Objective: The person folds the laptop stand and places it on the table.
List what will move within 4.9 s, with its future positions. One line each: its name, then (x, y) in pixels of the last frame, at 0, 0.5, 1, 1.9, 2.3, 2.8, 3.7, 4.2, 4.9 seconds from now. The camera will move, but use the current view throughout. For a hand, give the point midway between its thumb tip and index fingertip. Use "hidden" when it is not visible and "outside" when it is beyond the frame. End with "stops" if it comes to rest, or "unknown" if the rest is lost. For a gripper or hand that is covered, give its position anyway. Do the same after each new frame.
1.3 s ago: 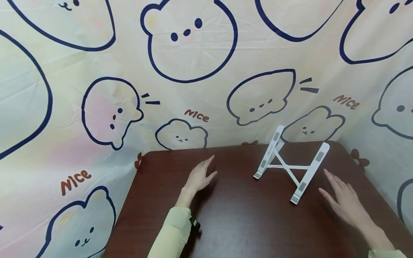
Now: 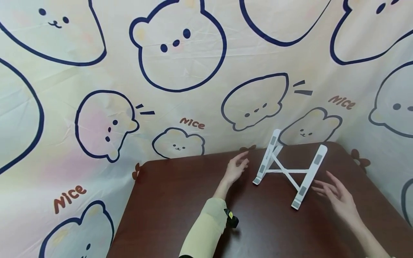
white folding laptop stand: (285, 171) (285, 171) (285, 171) (281, 174) (279, 177) (272, 179) (258, 185) (252, 187) (249, 189)
left hand: (245, 155) (255, 154) (260, 156) (257, 160) (254, 163) (247, 167) (233, 177) (226, 181) (222, 184)
right hand: (321, 177) (316, 175) (312, 175) (306, 177) (303, 177) (296, 177) (280, 177) (273, 177) (269, 178)

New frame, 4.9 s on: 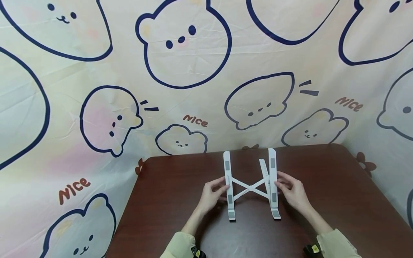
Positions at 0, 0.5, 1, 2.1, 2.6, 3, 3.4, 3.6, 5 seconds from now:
right hand: (271, 178) (269, 178) (267, 180) (267, 181) (267, 181) (267, 181) (261, 182) (261, 182) (254, 182)

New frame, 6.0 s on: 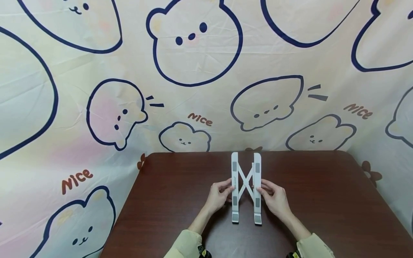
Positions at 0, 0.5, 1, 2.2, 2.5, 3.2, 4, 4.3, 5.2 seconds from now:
left hand: (230, 184) (232, 183) (235, 184) (238, 184) (239, 184) (237, 193) (237, 200) (237, 199) (231, 196)
right hand: (253, 185) (252, 184) (251, 184) (245, 185) (246, 186) (251, 179) (248, 163) stops

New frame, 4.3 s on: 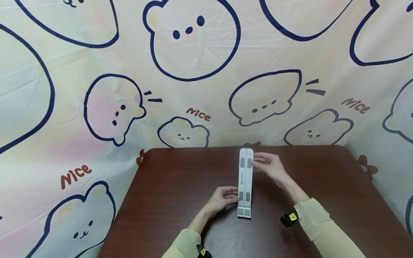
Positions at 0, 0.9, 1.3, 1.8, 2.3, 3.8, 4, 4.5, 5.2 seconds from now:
left hand: (236, 194) (230, 191) (228, 188) (228, 187) (226, 184) (216, 191) (216, 190) (214, 185) (212, 179)
right hand: (246, 159) (247, 159) (248, 160) (251, 162) (251, 164) (253, 154) stops

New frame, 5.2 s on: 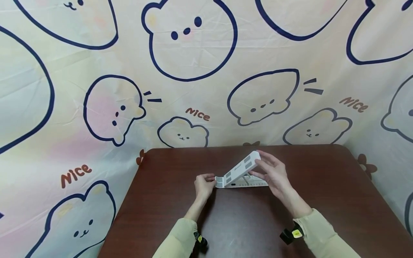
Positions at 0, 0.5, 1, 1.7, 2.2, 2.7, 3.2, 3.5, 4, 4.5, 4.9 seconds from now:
white folding laptop stand: (242, 174) (243, 175) (242, 177) (242, 178) (242, 176) (243, 178) (242, 178) (242, 179) (240, 181) (237, 183) (236, 184)
left hand: (211, 179) (211, 174) (210, 171) (222, 188) (221, 190) (222, 190) (223, 187) (223, 186) (224, 184) stops
right hand: (252, 156) (252, 159) (250, 163) (260, 180) (258, 191) (257, 194) (256, 196) (254, 198) (252, 202) (247, 208) (244, 211)

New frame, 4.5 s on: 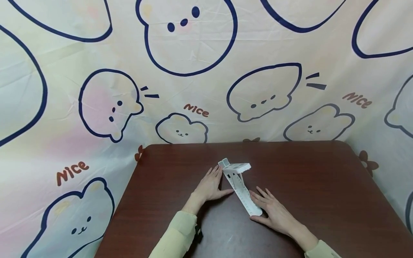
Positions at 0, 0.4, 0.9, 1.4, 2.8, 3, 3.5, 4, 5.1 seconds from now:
left hand: (224, 178) (223, 178) (231, 188) (230, 189) (231, 198) unknown
right hand: (246, 206) (243, 208) (243, 206) (240, 210) (243, 206) (240, 205) (239, 206) (244, 188) (236, 166)

